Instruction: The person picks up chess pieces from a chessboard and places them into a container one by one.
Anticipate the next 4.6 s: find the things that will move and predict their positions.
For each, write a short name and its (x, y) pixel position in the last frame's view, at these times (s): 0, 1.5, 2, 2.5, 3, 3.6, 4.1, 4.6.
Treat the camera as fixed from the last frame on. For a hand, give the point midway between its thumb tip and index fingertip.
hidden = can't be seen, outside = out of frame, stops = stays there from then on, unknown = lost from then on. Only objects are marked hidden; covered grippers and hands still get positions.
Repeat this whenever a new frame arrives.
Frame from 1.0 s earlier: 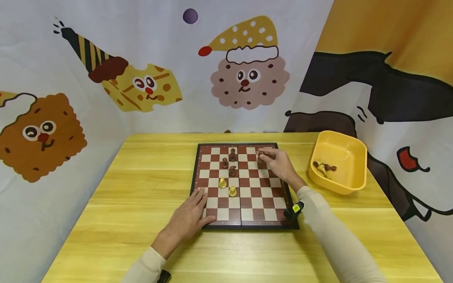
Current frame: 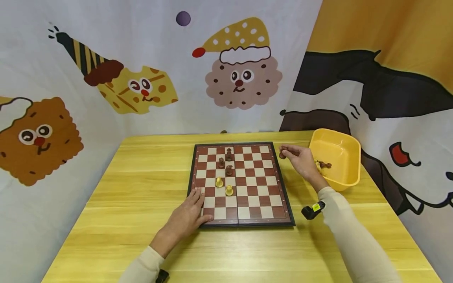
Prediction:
right hand: (283, 149) (325, 146) (314, 146) (290, 142) (264, 143) (239, 147) (227, 151) (227, 154)

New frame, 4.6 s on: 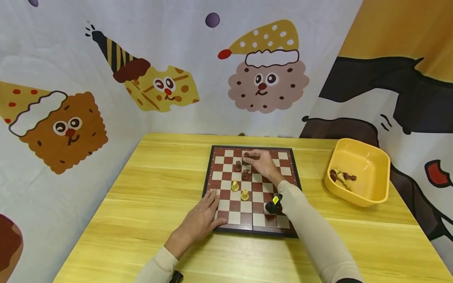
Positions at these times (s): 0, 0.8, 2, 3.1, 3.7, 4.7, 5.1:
tall dark brown chess piece: (246, 159) (246, 159) (266, 154) (298, 161) (318, 164) hidden hidden
right hand: (245, 157) (245, 157) (264, 153) (297, 160) (319, 162) (357, 165) (361, 162)

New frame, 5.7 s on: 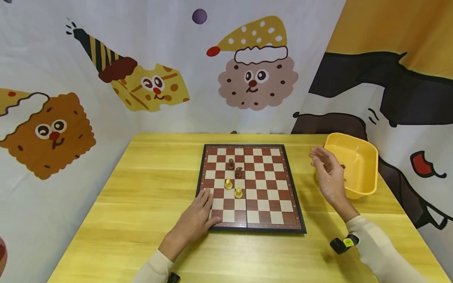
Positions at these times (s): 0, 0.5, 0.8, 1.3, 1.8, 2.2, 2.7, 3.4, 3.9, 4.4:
gold chess piece: (239, 193) (239, 193) (239, 193) (239, 193) (238, 193) (238, 192) (238, 192) (238, 192) (239, 187) (249, 183)
right hand: (318, 152) (276, 163) (251, 180) (237, 192) (237, 193) (236, 193) (236, 193) (236, 192) (239, 187) (248, 182)

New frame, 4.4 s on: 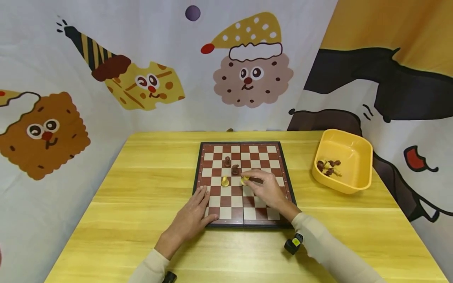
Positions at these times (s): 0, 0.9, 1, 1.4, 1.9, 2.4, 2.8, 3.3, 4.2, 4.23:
gold chess piece: (245, 180) (263, 178) (263, 178) (266, 173) (271, 167) (289, 166) (304, 164) (332, 159) hidden hidden
right hand: (244, 180) (261, 177) (262, 177) (265, 172) (270, 169) (289, 167) (306, 166) (336, 158) (349, 154) (348, 153)

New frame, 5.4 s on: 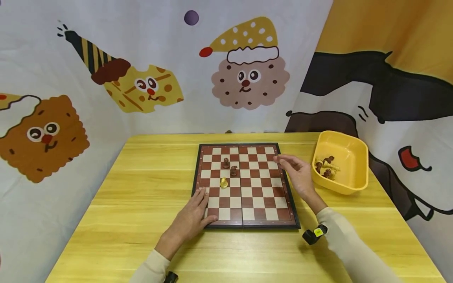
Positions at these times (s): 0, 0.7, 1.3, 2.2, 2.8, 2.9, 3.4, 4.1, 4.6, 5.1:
dark brown chess knight: (234, 171) (234, 171) (233, 170) (234, 172) (239, 170) (240, 170) (254, 171) (275, 171) (291, 169) (325, 164)
right hand: (281, 158) (238, 164) (230, 169) (231, 170) (237, 167) (239, 168) (253, 169) (275, 167) (292, 165) (328, 162)

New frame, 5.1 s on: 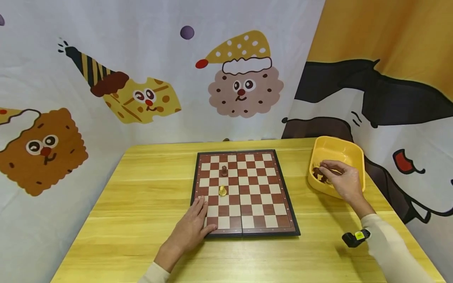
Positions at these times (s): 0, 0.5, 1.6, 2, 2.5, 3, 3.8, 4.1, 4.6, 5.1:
right hand: (323, 166) (333, 166) (320, 162) (303, 161) (273, 160) (241, 175) (221, 189) (219, 189) (219, 189) (221, 183)

